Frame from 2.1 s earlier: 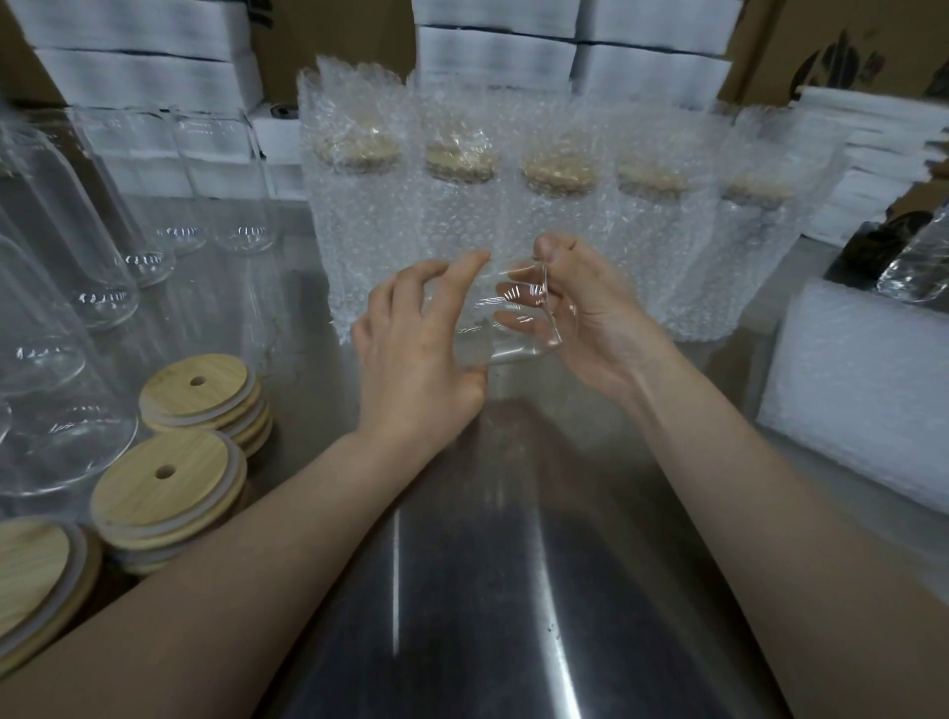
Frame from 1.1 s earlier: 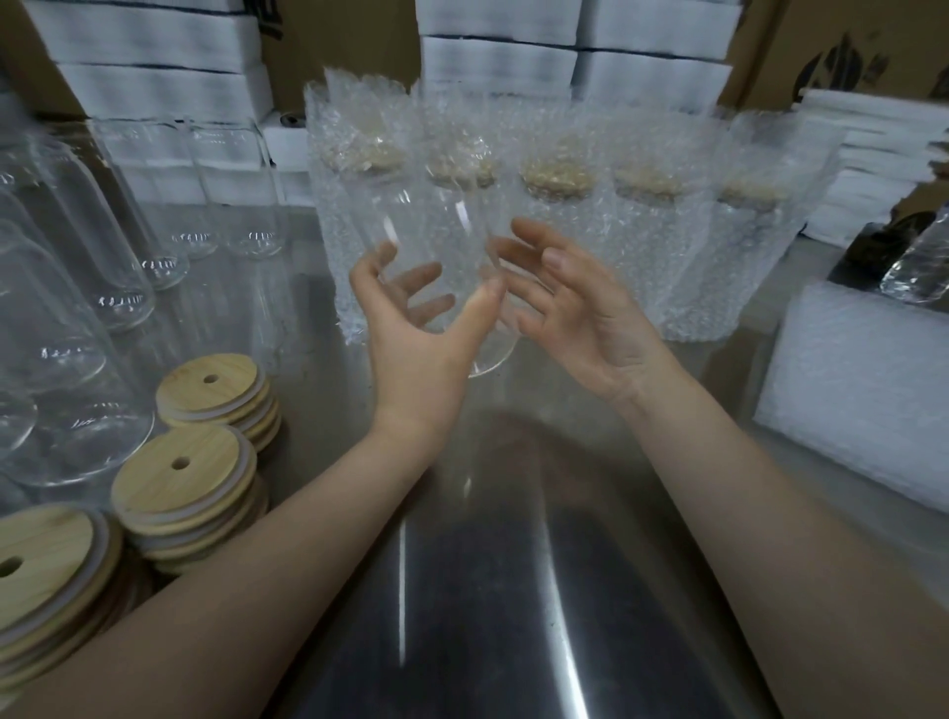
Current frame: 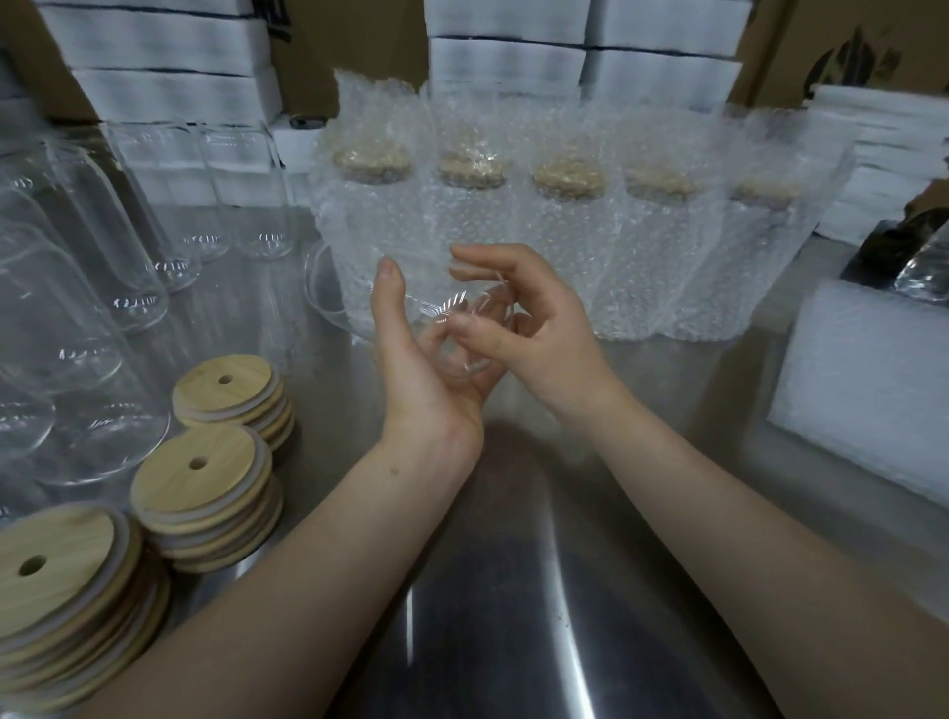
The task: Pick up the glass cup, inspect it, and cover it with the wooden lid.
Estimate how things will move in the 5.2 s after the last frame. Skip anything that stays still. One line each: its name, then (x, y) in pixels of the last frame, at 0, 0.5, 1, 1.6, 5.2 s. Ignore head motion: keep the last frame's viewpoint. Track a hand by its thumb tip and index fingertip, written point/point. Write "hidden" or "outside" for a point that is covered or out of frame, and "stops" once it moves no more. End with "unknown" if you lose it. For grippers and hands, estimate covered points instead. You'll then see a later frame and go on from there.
left hand: (402, 261)/(462, 289) (389, 261)/(420, 295) (361, 250)/(428, 293) (345, 253)/(426, 286) unknown
right hand: (446, 322)/(456, 256) (484, 273)/(453, 248) (477, 307)/(465, 235) (427, 361)/(454, 236) unknown

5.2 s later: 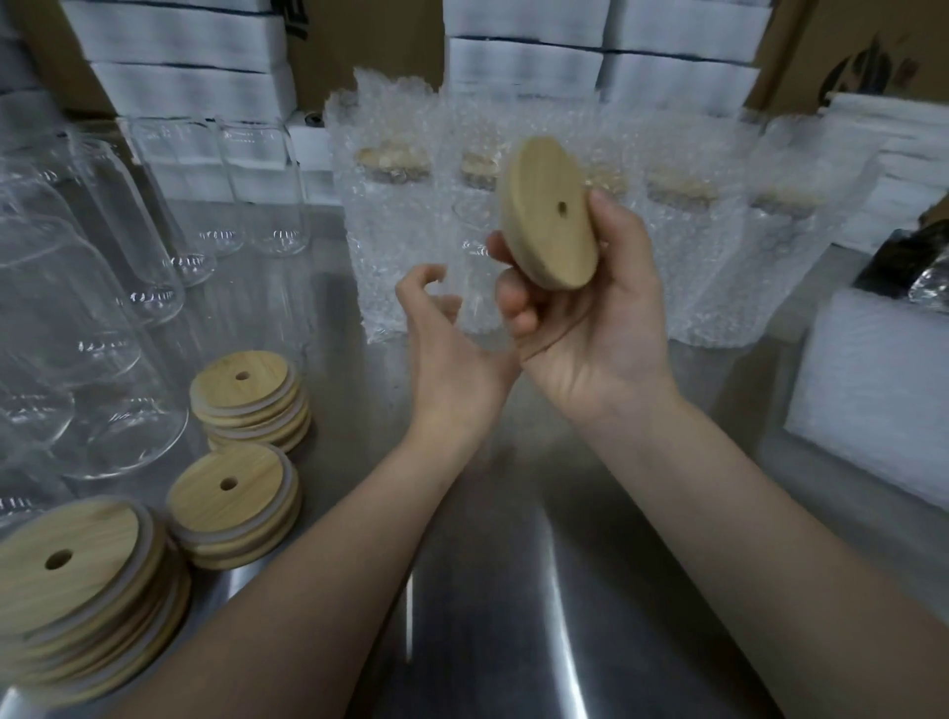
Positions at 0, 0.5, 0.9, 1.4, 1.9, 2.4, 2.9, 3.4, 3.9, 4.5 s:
round wooden lid: hidden (575, 282) (577, 287) (557, 285) (555, 278) (563, 291) (561, 279) (559, 259) (535, 267) (548, 276)

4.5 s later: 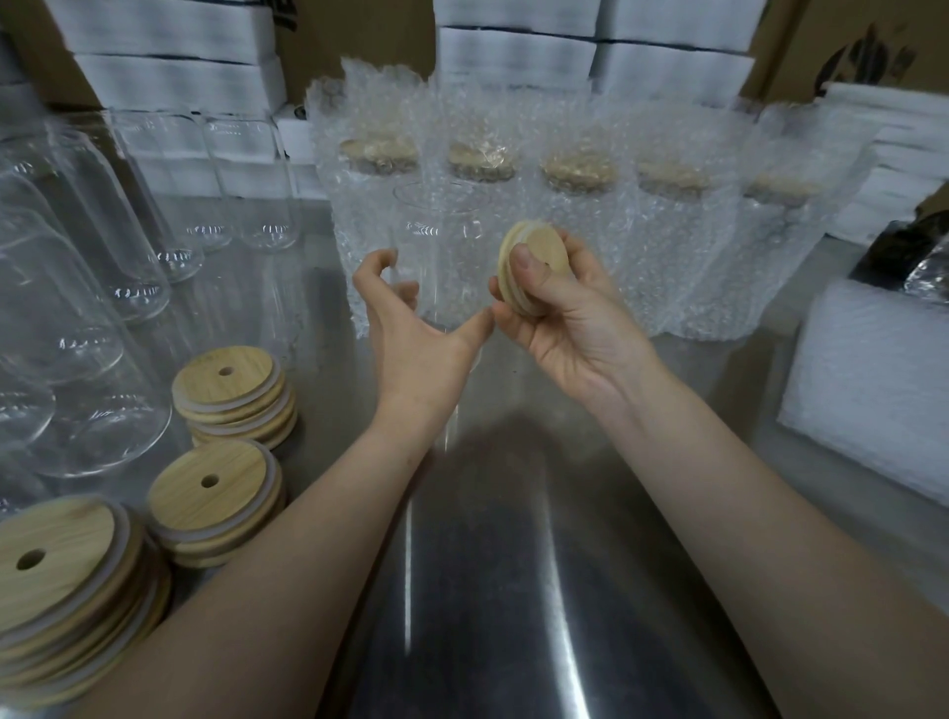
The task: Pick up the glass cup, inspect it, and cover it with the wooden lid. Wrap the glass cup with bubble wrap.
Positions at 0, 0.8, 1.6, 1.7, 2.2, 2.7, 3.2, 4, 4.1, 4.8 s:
clear glass cup: (442, 273) (440, 273) (441, 272) (442, 272) (461, 266) (491, 277) (493, 289) (490, 288) (488, 288) (458, 275)
round wooden lid: (535, 267) (543, 262) (556, 256) (557, 259) (584, 261) (572, 196) (576, 240) (557, 239) (555, 238) (474, 199)
left hand: (496, 302)/(401, 254) (491, 304)/(398, 252) (502, 305)/(393, 237) (500, 306)/(392, 232) (500, 313)/(400, 217) (498, 339)/(453, 215) (497, 347)/(475, 222) (495, 348)/(475, 224) (492, 346)/(473, 225) (506, 314)/(402, 226)
right hand: (513, 253)/(526, 228) (558, 245)/(540, 221) (528, 239)/(560, 216) (531, 238)/(565, 225) (610, 218)/(586, 215) (558, 213)/(559, 164) (548, 232)/(536, 195) (549, 231)/(529, 197) (546, 233)/(530, 196) (695, 212)/(674, 239)

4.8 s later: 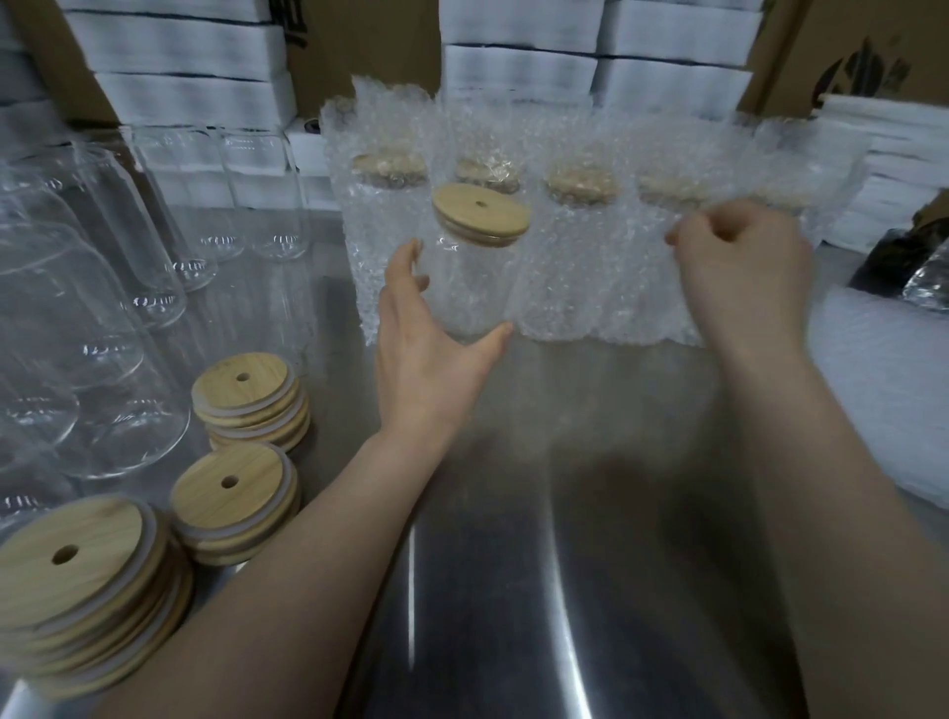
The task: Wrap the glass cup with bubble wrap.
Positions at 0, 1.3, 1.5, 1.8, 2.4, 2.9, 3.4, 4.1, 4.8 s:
round wooden lid: (480, 212) (453, 207) (453, 207) (453, 207) (453, 207) (453, 207) (453, 207) (453, 207) (468, 192)
bubble wrap bag: (885, 388) (863, 381) (846, 382) (730, 383) (651, 380) (643, 399) (640, 413) (618, 391) (647, 388)
left hand: (511, 322)/(411, 237) (510, 280)/(418, 191) (532, 300)/(546, 267) (647, 391)/(584, 315) (546, 377)/(565, 370) (557, 360)/(548, 364) (527, 373)/(533, 364) (544, 350)/(524, 404) (550, 370)/(550, 373)
right hand: (693, 223)/(674, 249) (798, 304)/(781, 260) (769, 294)/(737, 256) (678, 278)/(647, 264) (621, 292)/(598, 276) (554, 319)/(569, 336) (569, 363)/(552, 352) (617, 264)/(599, 231) (421, 269)/(500, 195)

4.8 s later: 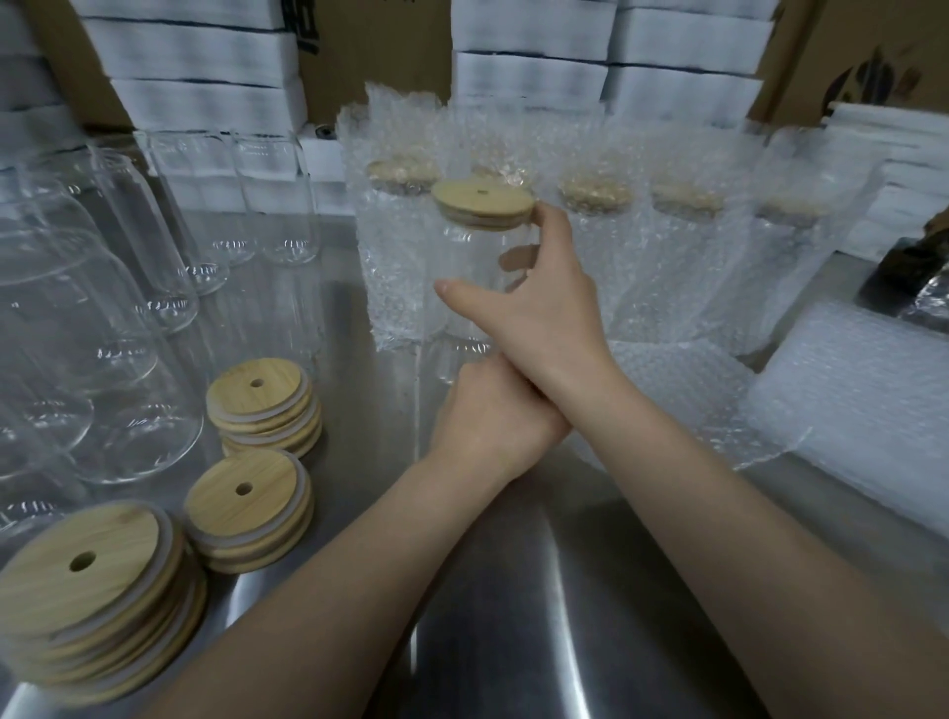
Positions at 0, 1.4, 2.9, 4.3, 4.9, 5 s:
clear glass cup: (477, 285) (585, 262) (574, 282) (582, 266) (544, 293) (539, 294)
round wooden lid: (483, 200) (631, 147) (607, 189) (640, 161) (574, 198) (567, 202)
bubble wrap bag: (667, 400) (620, 416) (579, 411) (538, 325) (525, 315) (526, 316)
left hand: (564, 379)/(563, 381) (528, 386)/(536, 307) (572, 397)/(499, 335) (566, 373)/(519, 310) (558, 345)/(513, 301) (548, 349)/(510, 301)
right hand: (437, 277)/(515, 204) (575, 218)/(609, 178) (543, 242)/(627, 212) (566, 225)/(651, 202) (508, 269)/(599, 229) (506, 274)/(593, 234)

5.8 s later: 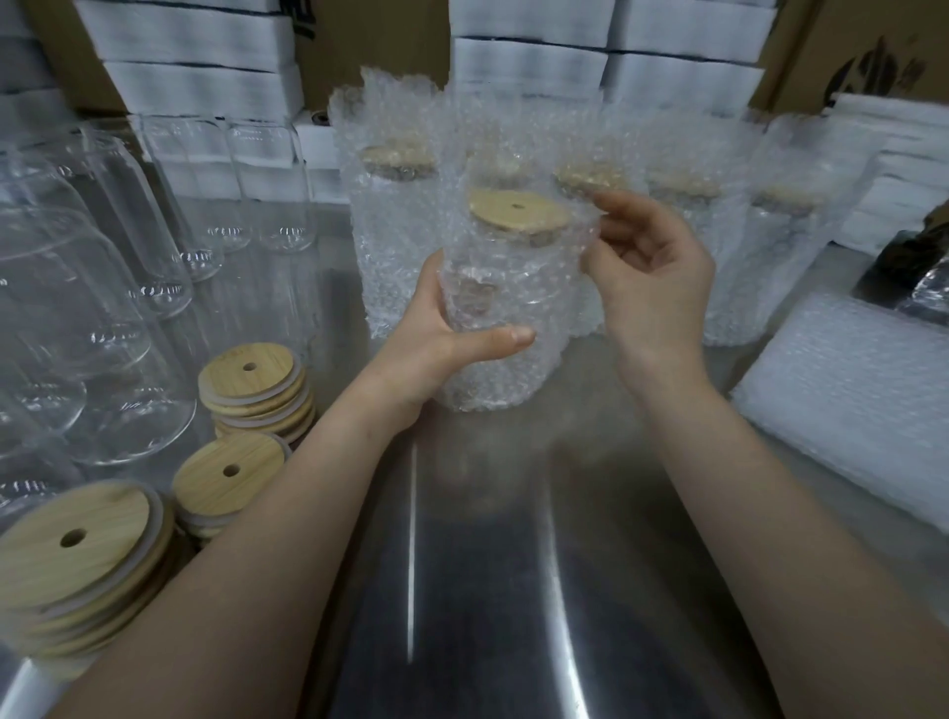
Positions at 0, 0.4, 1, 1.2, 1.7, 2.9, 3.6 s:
clear glass cup: (507, 304) (506, 306) (499, 311) (504, 317) (498, 321) (489, 312) (410, 302)
round wooden lid: (519, 212) (522, 214) (501, 217) (518, 227) (503, 234) (504, 215) (413, 185)
bubble wrap bag: (512, 289) (513, 279) (502, 288) (506, 289) (498, 298) (489, 292) (410, 294)
left hand: (532, 342)/(484, 253) (513, 301)/(490, 254) (471, 228)/(467, 203) (475, 216)/(466, 199) (439, 211)/(424, 200) (493, 252)/(436, 197) (467, 234)/(433, 192)
right hand: (590, 247)/(597, 200) (617, 209)/(639, 171) (554, 221)/(541, 203) (571, 215)/(574, 216) (582, 228)/(572, 186) (534, 229)/(515, 245) (474, 192)/(416, 203)

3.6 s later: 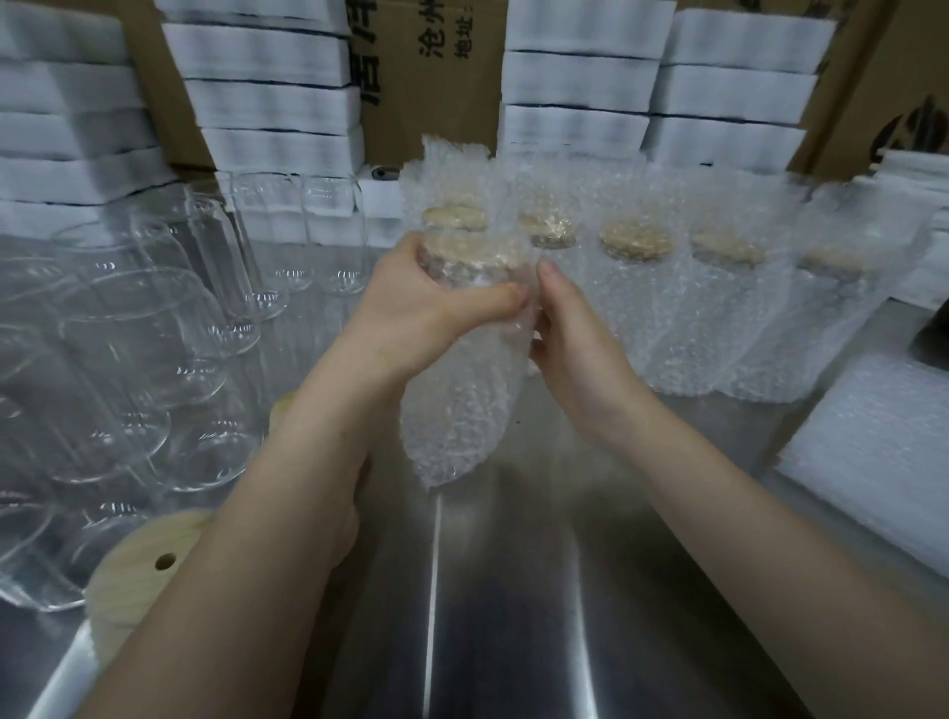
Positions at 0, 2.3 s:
clear glass cup: (466, 356) (389, 252)
bubble wrap bag: (466, 348) (389, 252)
left hand: (522, 297)/(491, 257) (379, 194)/(376, 163)
right hand: (530, 260)/(475, 267) (477, 397)/(454, 377)

